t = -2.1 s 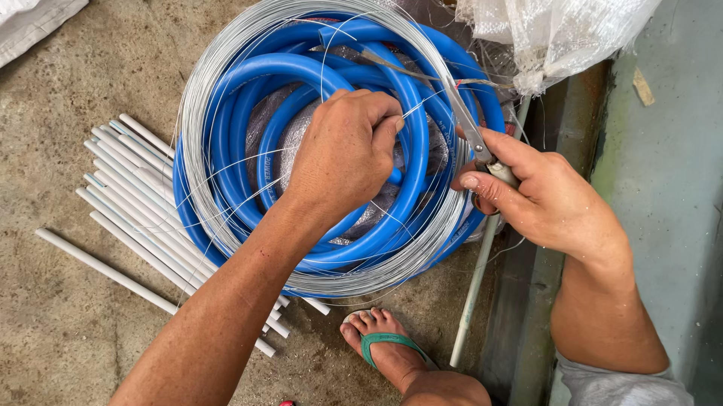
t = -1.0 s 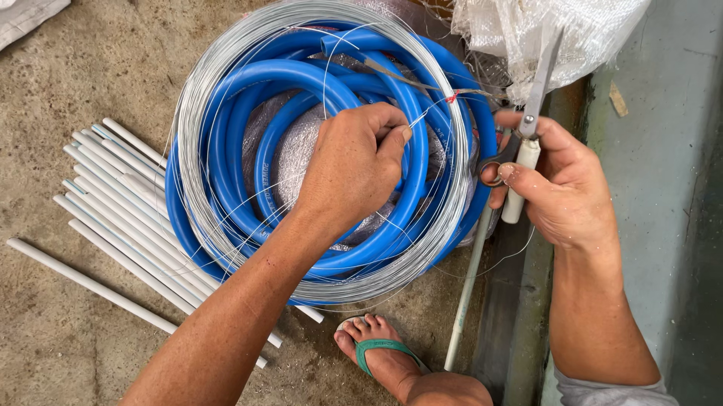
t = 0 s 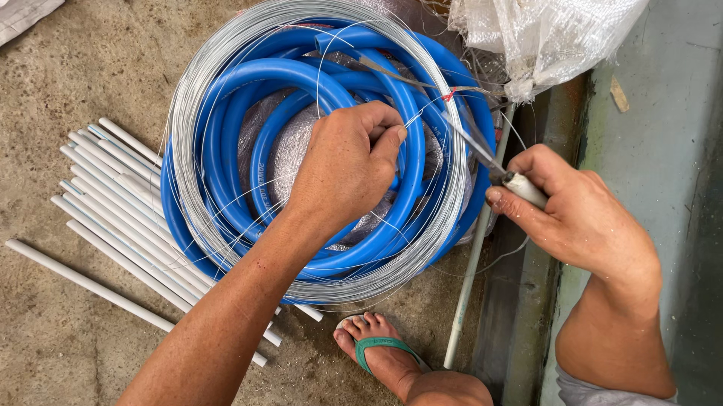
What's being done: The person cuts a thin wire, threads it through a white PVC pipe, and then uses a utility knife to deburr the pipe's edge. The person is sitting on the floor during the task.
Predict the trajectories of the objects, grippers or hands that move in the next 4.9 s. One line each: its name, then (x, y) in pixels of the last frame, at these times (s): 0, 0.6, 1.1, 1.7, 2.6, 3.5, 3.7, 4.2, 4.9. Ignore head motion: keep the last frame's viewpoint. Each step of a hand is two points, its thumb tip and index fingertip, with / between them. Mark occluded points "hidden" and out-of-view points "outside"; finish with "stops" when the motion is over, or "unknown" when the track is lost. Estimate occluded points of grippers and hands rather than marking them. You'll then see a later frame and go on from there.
scissors with a white handle: (497, 173) (469, 137) (464, 133) (454, 125) (448, 123) (440, 119) (437, 119) (439, 112) (346, 268)
length of thin wire: (412, 120) (420, 124) (421, 124) (414, 122) (413, 119) (410, 115) (408, 117) (399, 114) outside
left hand: (400, 134)/(406, 140) (408, 131)/(412, 135) (410, 135)/(413, 134) (403, 135)/(399, 140) (403, 132)/(402, 134) (395, 132)/(398, 136) (394, 132)/(398, 137) (390, 127)/(393, 127) outside
right hand: (493, 196)/(510, 180) (463, 158)/(476, 147) (462, 155)/(477, 134) (450, 144)/(462, 140) (434, 133)/(460, 162) (424, 123)/(455, 158) (421, 121)/(454, 156) (424, 128)/(472, 151) (274, 356)/(285, 327)

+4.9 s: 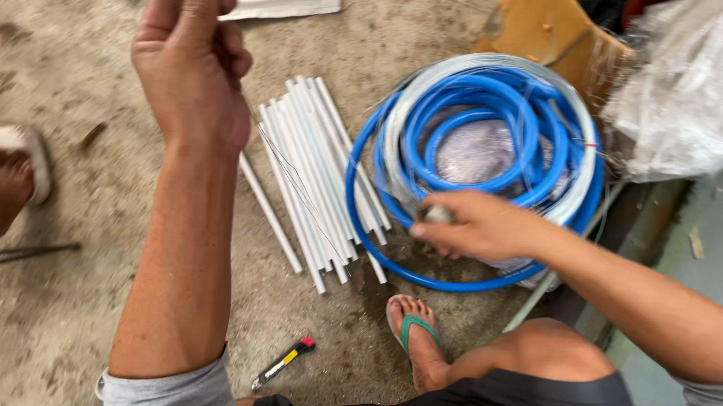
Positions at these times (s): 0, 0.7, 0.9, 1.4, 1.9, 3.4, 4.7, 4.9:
scissors with a white handle: (441, 242) (344, 308) (343, 314) (339, 290) (308, 312) stops
length of thin wire: (282, 164) (249, 251) (235, 244) (229, 220) (218, 210) (186, 277) (183, 247) (174, 246)
left hand: outside (130, 100)/(137, 97) (141, 105)/(149, 104) (151, 113)/(158, 118) (151, 117)/(158, 121) (58, 143)/(65, 146) (72, 117)/(74, 121) (39, 123)/(43, 126)
right hand: (422, 232)/(424, 228) (358, 304)/(355, 299) (356, 310)/(354, 304) (351, 281)/(350, 280) (274, 263)/(265, 248) (217, 308)/(205, 326) (240, 301)/(228, 315) (246, 291)/(234, 291)

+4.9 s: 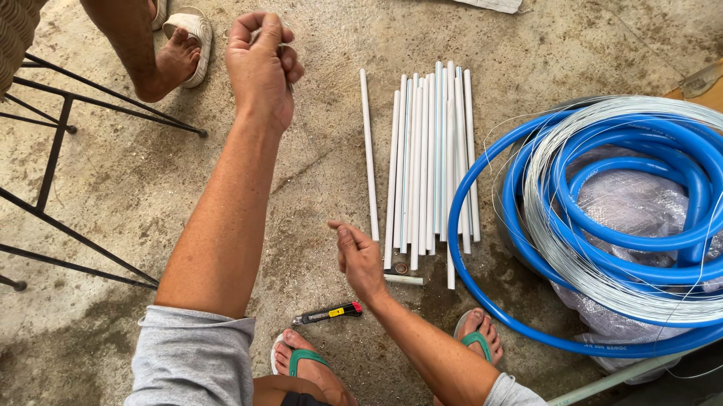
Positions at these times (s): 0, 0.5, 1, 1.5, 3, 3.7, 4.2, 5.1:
length of thin wire: (311, 164) (383, 183) (380, 198) (376, 192) (259, 198) (311, 209) (353, 196) (317, 222)
left hand: (274, 15)/(273, 19) (355, 119)/(348, 126) (384, 165)/(387, 179) (378, 202)/(379, 204) (250, 237)/(245, 251) (317, 207)/(310, 223) (345, 213)/(358, 183) (224, 158)/(244, 161)
right hand: (342, 231)/(328, 226) (388, 192)/(370, 187) (400, 187)/(377, 185) (387, 191)/(372, 190) (364, 222)/(364, 223) (336, 227)/(332, 191) (365, 210)/(354, 201) (392, 259)/(383, 286)

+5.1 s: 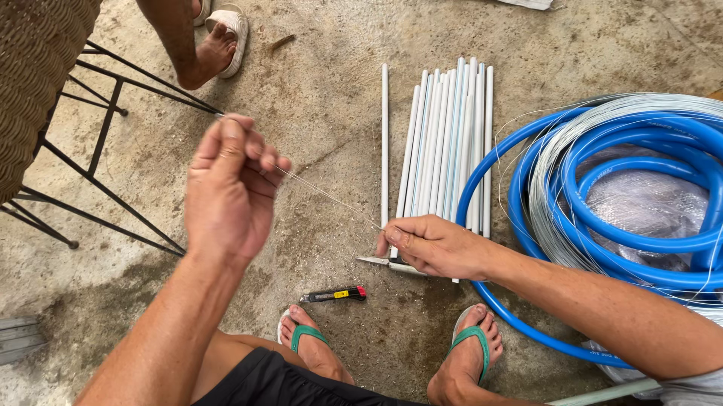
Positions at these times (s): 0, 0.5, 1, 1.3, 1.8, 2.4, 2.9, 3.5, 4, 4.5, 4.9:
length of thin wire: (316, 189) (305, 186) (299, 190) (276, 182) (247, 148) (395, 208) (410, 221) (419, 230) (419, 225) (422, 222) (426, 225)
left hand: (233, 123)/(250, 127) (181, 107)/(198, 112) (151, 109)/(168, 108) (176, 116)/(201, 107) (224, 135)/(261, 163) (382, 194)/(399, 213) (409, 233)/(405, 233) (406, 245)/(420, 238) (408, 241)/(417, 232) (413, 232)/(416, 233) (415, 234)/(419, 237)
right hand: (389, 232)/(381, 259) (417, 241)/(411, 268) (421, 263)/(419, 284) (423, 268)/(422, 291) (417, 296)/(407, 286) (422, 216)/(415, 170) (438, 232)/(414, 213) (443, 241)/(424, 225) (446, 234)/(437, 215) (442, 221)/(434, 204) (444, 219)/(441, 222)

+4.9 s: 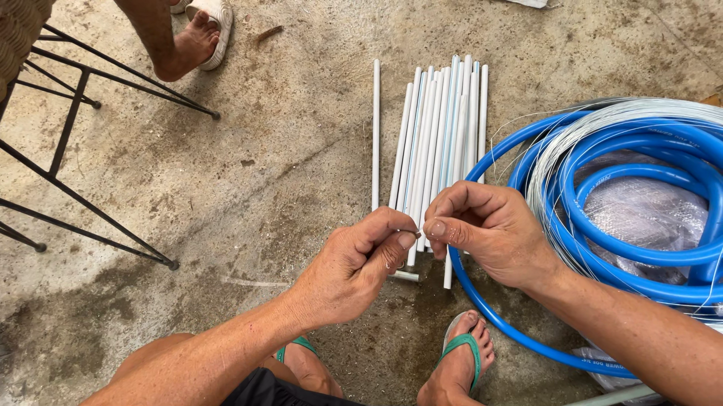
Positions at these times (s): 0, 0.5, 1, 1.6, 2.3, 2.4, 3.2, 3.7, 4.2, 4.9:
length of thin wire: (419, 232) (411, 226) (409, 230) (405, 230) (405, 226) (405, 224) (404, 217) (401, 230) (405, 235) (410, 242)
left hand: (408, 242)/(412, 244) (400, 233)/(409, 240) (409, 235)/(417, 244) (392, 230)/(399, 241) (392, 232)/(404, 241) (391, 231)/(404, 240) (387, 220)/(396, 232) (398, 237)/(400, 243) (400, 245)/(404, 250) (401, 250)/(405, 249)
right hand: (438, 226)/(434, 229) (439, 213)/(423, 218) (444, 223)/(428, 241) (425, 244)/(403, 220) (420, 253)/(398, 226) (423, 253)/(395, 225) (422, 232)/(405, 215) (415, 251)/(405, 226) (438, 257)/(410, 225) (447, 254)/(420, 229)

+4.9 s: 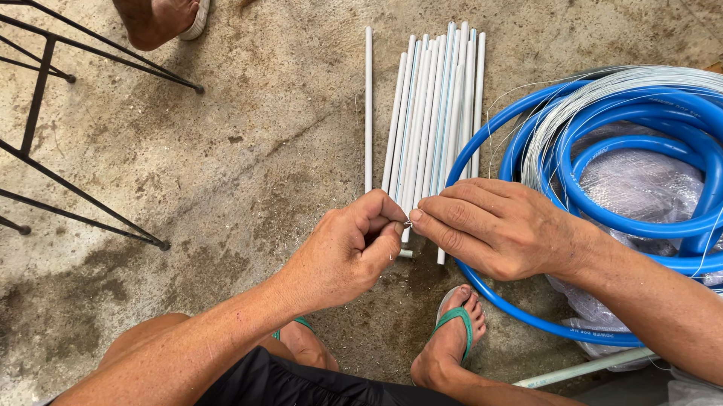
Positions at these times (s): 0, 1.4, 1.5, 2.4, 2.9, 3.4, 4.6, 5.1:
length of thin wire: (407, 223) (407, 240) (407, 239) (409, 222) (412, 231) (406, 213) (414, 222) (415, 217)
left hand: (397, 232)/(402, 231) (400, 248)/(403, 253) (399, 249)/(403, 252) (395, 238)/(399, 237) (400, 250)/(398, 238) (394, 218)/(403, 226) (403, 228)/(411, 238) (401, 227)/(410, 232)
right hand: (445, 235)/(418, 211) (436, 249)/(417, 230) (438, 246)/(418, 227) (422, 241)/(418, 217) (422, 239)/(425, 228) (426, 229)/(419, 199) (443, 226)/(416, 202) (445, 222)/(418, 198)

